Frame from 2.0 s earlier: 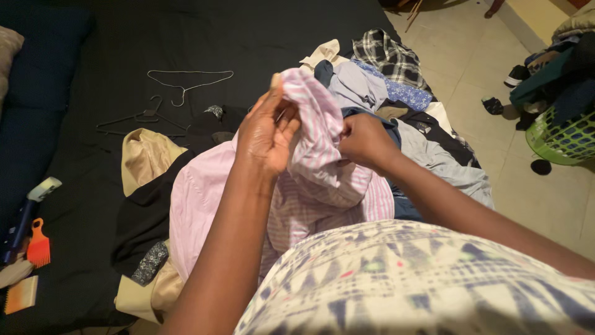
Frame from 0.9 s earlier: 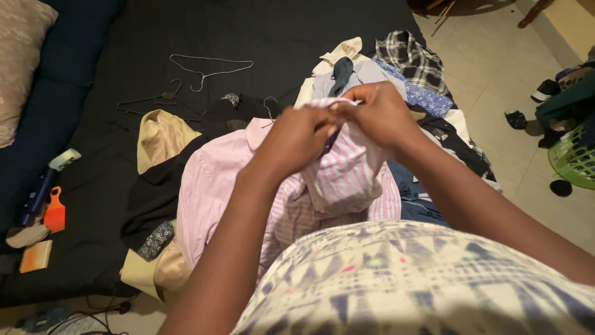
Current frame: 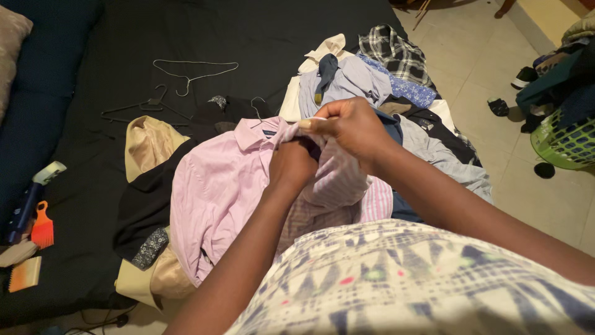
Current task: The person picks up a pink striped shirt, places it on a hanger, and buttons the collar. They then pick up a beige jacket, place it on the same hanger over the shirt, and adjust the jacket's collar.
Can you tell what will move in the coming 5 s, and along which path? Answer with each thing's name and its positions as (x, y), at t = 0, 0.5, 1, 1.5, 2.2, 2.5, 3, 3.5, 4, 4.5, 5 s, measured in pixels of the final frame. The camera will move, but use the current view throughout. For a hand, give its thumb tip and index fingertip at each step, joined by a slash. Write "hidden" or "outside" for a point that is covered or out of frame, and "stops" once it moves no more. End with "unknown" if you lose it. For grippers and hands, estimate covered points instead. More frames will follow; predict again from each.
pink and white striped shirt: (333, 184) (332, 164) (313, 152) (320, 157) (303, 161) (314, 183) (315, 175) (320, 181) (323, 178) (326, 194) (333, 190)
left hand: (310, 154)/(309, 150) (298, 105)/(295, 104) (274, 93)/(275, 95) (253, 87)/(258, 87) (169, 73)/(178, 72) (246, 79)/(249, 77) (217, 104)/(217, 109) (253, 124)/(246, 131) (225, 112)/(232, 111) (304, 158)/(316, 150) (312, 133)/(319, 121)
right hand: (309, 127)/(312, 133) (353, 84)/(363, 85) (337, 133)/(343, 134) (370, 121)/(372, 127) (428, 135)/(431, 133) (335, 102)/(328, 124) (358, 102)/(360, 109) (384, 92)/(380, 93) (361, 124)/(356, 135) (345, 124)/(349, 113) (330, 129)/(330, 128)

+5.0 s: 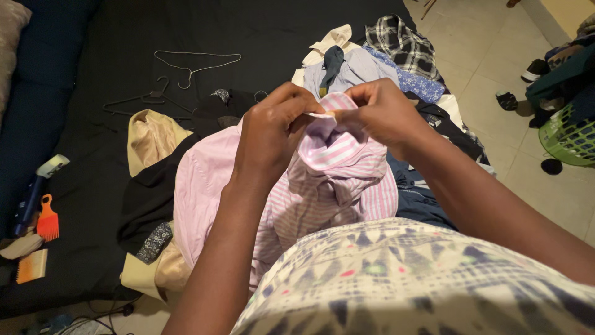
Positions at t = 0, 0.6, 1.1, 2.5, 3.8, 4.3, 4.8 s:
pink and white striped shirt: (335, 181) (334, 174) (342, 169) (358, 158) (327, 151) (320, 165) (304, 175)
left hand: (313, 122)/(320, 110) (310, 107)/(303, 99) (350, 118)/(347, 83) (368, 126)/(350, 64) (276, 14)/(312, 44) (298, 87)/(308, 85) (279, 96)/(257, 75)
right hand: (332, 118)/(332, 117) (327, 99)/(318, 109) (389, 81)/(369, 82) (403, 55)/(375, 58) (382, 14)/(359, 35) (329, 39)/(282, 82) (285, 119)/(277, 113)

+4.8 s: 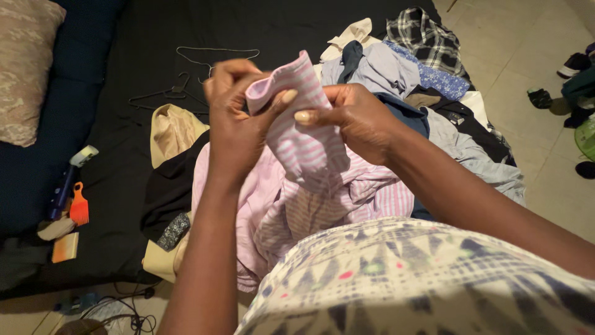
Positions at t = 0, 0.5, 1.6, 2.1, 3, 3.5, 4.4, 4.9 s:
pink and white striped shirt: (316, 172) (294, 179) (272, 252) outside outside outside outside outside
left hand: (295, 95)/(274, 75) (188, 127)/(195, 127) (240, 274)/(248, 245) outside outside outside outside outside
right hand: (300, 117)/(293, 112) (375, 143)/(403, 154) (313, 222)/(314, 215) outside outside/(144, 289) outside (224, 226)/(218, 211) (238, 237)/(252, 234)

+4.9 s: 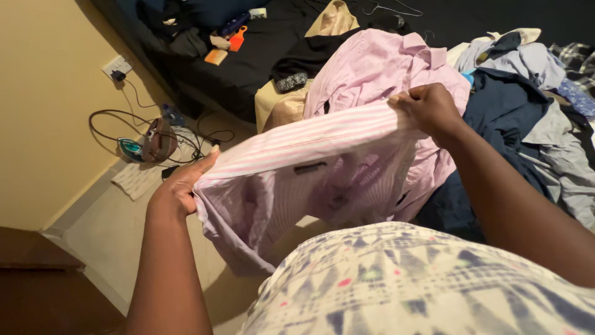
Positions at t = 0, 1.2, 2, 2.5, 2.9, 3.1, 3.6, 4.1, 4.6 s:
pink and white striped shirt: (302, 177) (254, 95) (261, 98) (266, 122) (272, 103) (274, 92) (286, 130) (325, 151) (385, 247)
plain pink collared shirt: (390, 79) (377, 132) (391, 147) (407, 128) (425, 99) (432, 113) (459, 200) (460, 286) (418, 296)
dark wire hanger: hidden (420, 76) (421, 91) (464, 64) (525, 8) outside outside outside (538, 191)
left hand: (215, 148)/(229, 161) (190, 48)/(204, 50) (213, 54)/(222, 65) (226, 83)/(212, 99) (238, 41)/(230, 63) (250, 8)/(249, 25) (273, 28)/(253, 41) (331, 22)/(350, 43) (494, 203)/(473, 221)
right hand: (392, 101)/(395, 109) (417, 88)/(413, 93) (438, 81)/(431, 92) (470, 37)/(454, 55) outside outside outside (573, 200)/(586, 203) (491, 204)/(504, 207)

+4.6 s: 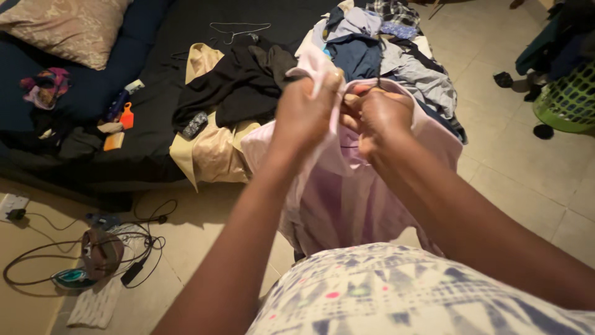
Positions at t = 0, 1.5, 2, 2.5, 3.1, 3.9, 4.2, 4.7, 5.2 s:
pink and white striped shirt: (309, 158) (314, 132) (316, 152) (335, 132) (347, 127) (307, 163) (316, 181) (297, 185) (287, 212)
plain pink collared shirt: (363, 186) (393, 185) (388, 180) (417, 170) (432, 166) (376, 188) (376, 195) (354, 195) (345, 197)
dark wire hanger: (378, 74) (429, 35) (417, 54) (483, 36) (499, 35) (388, 74) (392, 78) (369, 94) (344, 100)
left hand: (336, 70)/(342, 97) (245, 212)/(237, 217) (276, 149)/(277, 147) (250, 206)/(255, 204) (147, 229)/(142, 227) (259, 100)/(262, 104) (343, 111)/(309, 127) (293, 101)/(285, 105) (328, 141)/(295, 145)
right hand: (355, 93)/(360, 87) (394, 60)/(386, 51) (352, 95)/(353, 88) (442, 46)/(435, 44) (467, 42)/(463, 37) (362, 88)/(359, 89) (361, 94)/(353, 96) (347, 106)/(337, 111) (326, 115)/(319, 121)

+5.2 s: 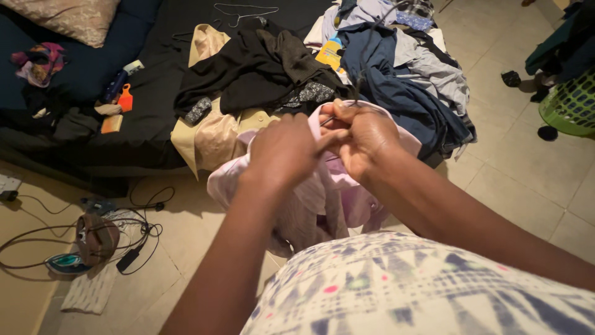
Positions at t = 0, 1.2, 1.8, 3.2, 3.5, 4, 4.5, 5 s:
pink and white striped shirt: (293, 205) (239, 210) (228, 238) (323, 184) (315, 174) (312, 174) (309, 175) (313, 170)
plain pink collared shirt: (353, 191) (321, 191) (309, 212) (290, 155) (282, 143) (269, 149) (285, 149) (304, 143)
dark wire hanger: (358, 88) (301, 133) (265, 158) (240, 76) (255, 55) (234, 61) (268, 54) (290, 51)
left hand: (340, 131)/(303, 135) (284, 142)/(274, 144) (252, 175)/(252, 170) (228, 94)/(222, 104) (237, 74)/(227, 90) (211, 77)/(206, 85) (243, 69)/(224, 81) (198, 36)/(214, 65)
right hand: (338, 104)/(329, 109) (320, 185)/(313, 181) (338, 175)/(335, 170) (374, 52)/(379, 68) (335, 26)/(335, 55) (334, 54)/(380, 74) (305, 53)/(296, 64) (321, 75)/(323, 54)

